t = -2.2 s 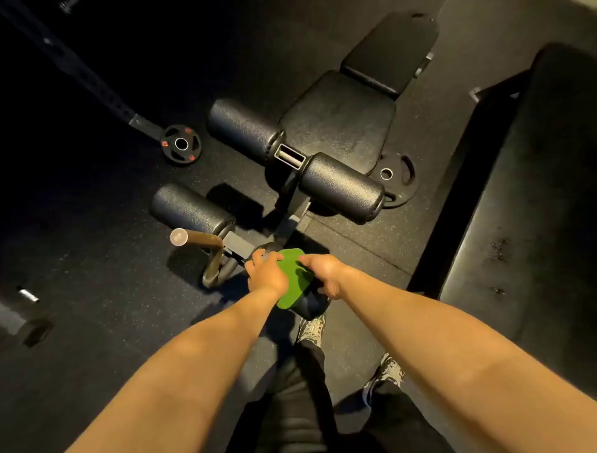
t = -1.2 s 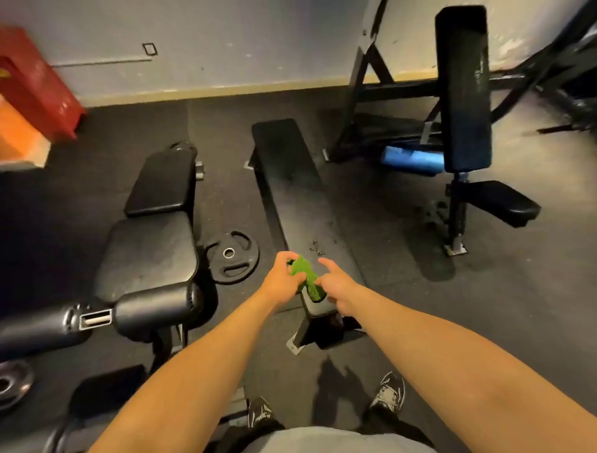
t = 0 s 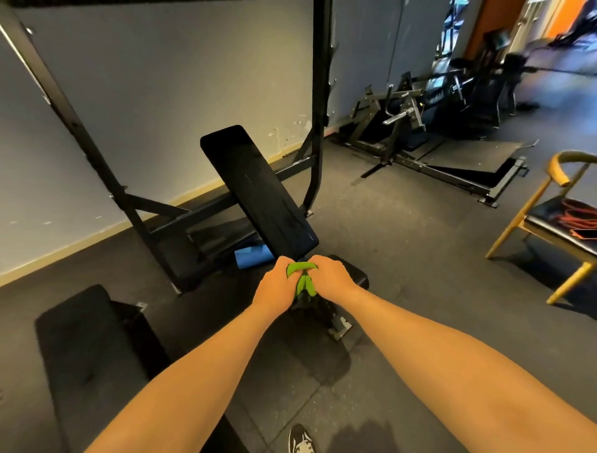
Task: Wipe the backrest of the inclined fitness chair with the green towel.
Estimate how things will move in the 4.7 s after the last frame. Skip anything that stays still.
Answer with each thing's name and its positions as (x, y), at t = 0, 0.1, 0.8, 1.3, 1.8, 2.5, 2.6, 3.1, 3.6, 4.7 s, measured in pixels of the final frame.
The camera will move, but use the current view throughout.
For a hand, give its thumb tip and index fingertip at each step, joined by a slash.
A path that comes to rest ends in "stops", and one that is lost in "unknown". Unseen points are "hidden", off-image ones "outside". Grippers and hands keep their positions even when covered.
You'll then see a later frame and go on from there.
green and black towel: (302, 278) (293, 252) (241, 151) (218, 130) (211, 118) (210, 129) (209, 130) (218, 130) (224, 125) (209, 129)
left hand: (300, 269)/(296, 269) (285, 249)/(286, 249) (234, 155)/(235, 147) (212, 123)/(209, 125) (206, 113)/(210, 114) (210, 138)/(207, 135) (210, 137)/(206, 135) (209, 139)/(205, 135) (210, 139)/(208, 131) (213, 137)/(210, 134)
right hand: (313, 269)/(311, 275) (302, 246)/(297, 250) (248, 145)/(242, 149) (221, 128)/(217, 126) (208, 118)/(208, 115) (209, 132)/(207, 131) (210, 135)/(206, 132) (219, 129)/(220, 130) (226, 127)/(222, 127) (212, 131)/(207, 131)

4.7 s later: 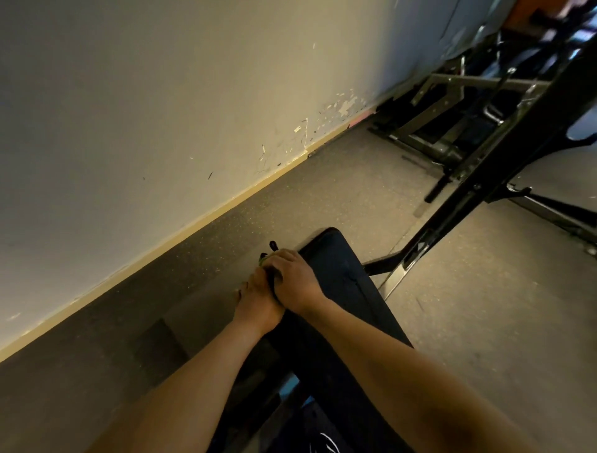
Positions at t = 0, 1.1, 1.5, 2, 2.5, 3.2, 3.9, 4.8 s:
green and black towel: (270, 262) (311, 224) (277, 249) (270, 257) (308, 228) (256, 279) (230, 317) (249, 341)
left hand: (283, 290)/(268, 267) (283, 286)/(269, 264) (284, 286)/(269, 264) (284, 285)/(268, 265) (283, 283)/(268, 267) (271, 314)/(245, 299) (258, 330)/(247, 313) (236, 334)/(253, 325)
right hand: (278, 271)/(263, 265) (322, 226)/(311, 224) (292, 248)/(281, 246) (279, 256)/(271, 255) (319, 233)/(311, 227) (273, 278)/(256, 270) (248, 322)/(231, 326) (276, 369)/(248, 363)

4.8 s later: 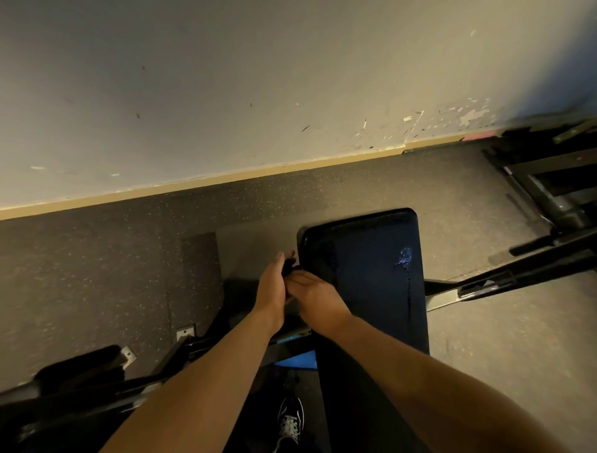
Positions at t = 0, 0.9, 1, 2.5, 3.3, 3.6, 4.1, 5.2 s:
green and black towel: (289, 267) (292, 252) (295, 266) (308, 253) (311, 271) (305, 275) (306, 277) (319, 276)
left hand: (282, 253)/(299, 255) (291, 261)/(287, 254) (297, 276)/(299, 260) (312, 257)/(303, 252) (314, 272)/(312, 266) (308, 275)/(303, 265) (317, 282)/(308, 273) (331, 295)/(302, 249)
right hand: (300, 303)/(279, 285) (345, 250)/(340, 213) (343, 253)/(340, 214) (339, 265)/(346, 237) (336, 278)/(348, 252) (340, 278)/(347, 253) (337, 279)/(347, 254) (325, 284)/(337, 254)

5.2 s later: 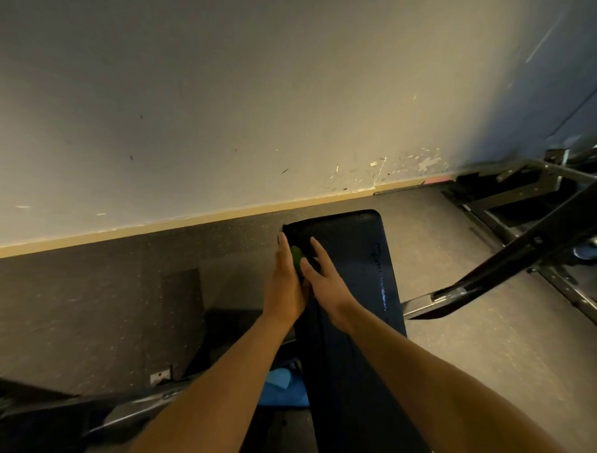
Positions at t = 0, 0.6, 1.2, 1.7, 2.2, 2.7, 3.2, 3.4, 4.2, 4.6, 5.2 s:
green and black towel: (298, 257) (328, 237) (359, 233) (330, 228) (389, 216) (384, 219) (379, 211) (393, 239) (388, 247) (335, 248) (331, 252)
left hand: (310, 278)/(281, 232) (298, 265)/(284, 227) (299, 264)/(286, 227) (323, 240)/(322, 200) (340, 241)/(344, 212) (339, 240)/(348, 215) (340, 240)/(347, 216) (342, 241)/(348, 217) (343, 248)/(345, 219) (317, 273)/(303, 234) (319, 281)/(302, 240)
right hand: (303, 261)/(312, 238) (327, 243)/(327, 224) (366, 243)/(357, 228) (339, 257)/(324, 236) (389, 244)/(388, 220) (377, 243)/(379, 221) (371, 234)/(373, 213) (386, 261)/(392, 241) (389, 262)/(397, 245) (330, 262)/(331, 240) (325, 270)/(330, 243)

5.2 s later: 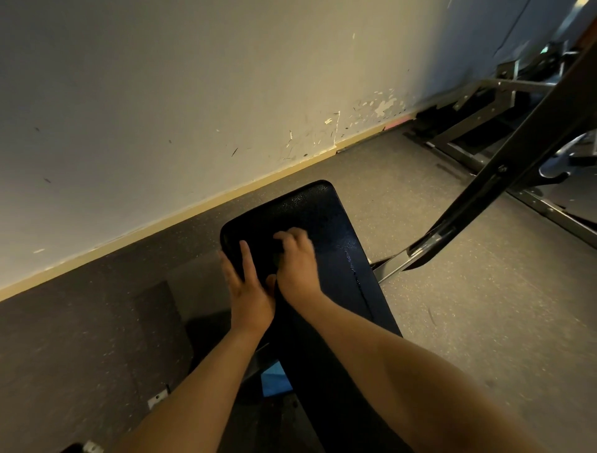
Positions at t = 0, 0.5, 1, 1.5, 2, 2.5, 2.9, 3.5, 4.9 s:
green and black towel: (284, 243) (335, 215) (317, 213) (264, 237) (250, 252) (248, 273) (338, 249) (358, 240) (363, 265)
left hand: (277, 279)/(243, 240) (275, 276)/(245, 241) (274, 278)/(243, 241) (269, 278)/(240, 241) (268, 275)/(234, 248) (267, 285)/(247, 259) (268, 298)/(255, 274) (292, 300)/(286, 271) (291, 305)/(288, 280)
right hand: (282, 264)/(280, 232) (331, 230)/(334, 217) (318, 239)/(320, 210) (278, 258)/(278, 230) (271, 265)/(259, 240) (268, 282)/(252, 263) (350, 267)/(343, 245) (366, 260)/(363, 234) (371, 275)/(367, 262)

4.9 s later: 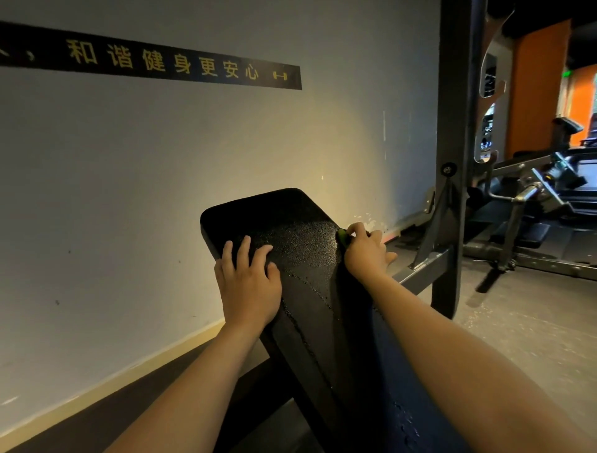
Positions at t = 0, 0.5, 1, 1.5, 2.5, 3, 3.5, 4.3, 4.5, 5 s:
green and black towel: (346, 238) (275, 256) (332, 245) (346, 240) (294, 236) (243, 266) (257, 255) (229, 288) (227, 297) (199, 259)
left hand: (270, 262)/(266, 245) (271, 268)/(262, 247) (264, 271)/(246, 249) (269, 274)/(264, 249) (266, 270)/(229, 246) (275, 285)/(245, 265) (271, 292)/(229, 276) (267, 315)/(215, 285) (258, 296)/(235, 278) (218, 263)/(189, 242)
right hand: (357, 246)/(349, 235) (274, 257)/(272, 256) (332, 253)/(334, 247) (353, 248)/(348, 235) (300, 247)/(292, 227) (251, 273)/(234, 260) (263, 263)/(248, 245) (240, 289)/(215, 278) (226, 287)/(205, 255) (245, 272)/(240, 261)

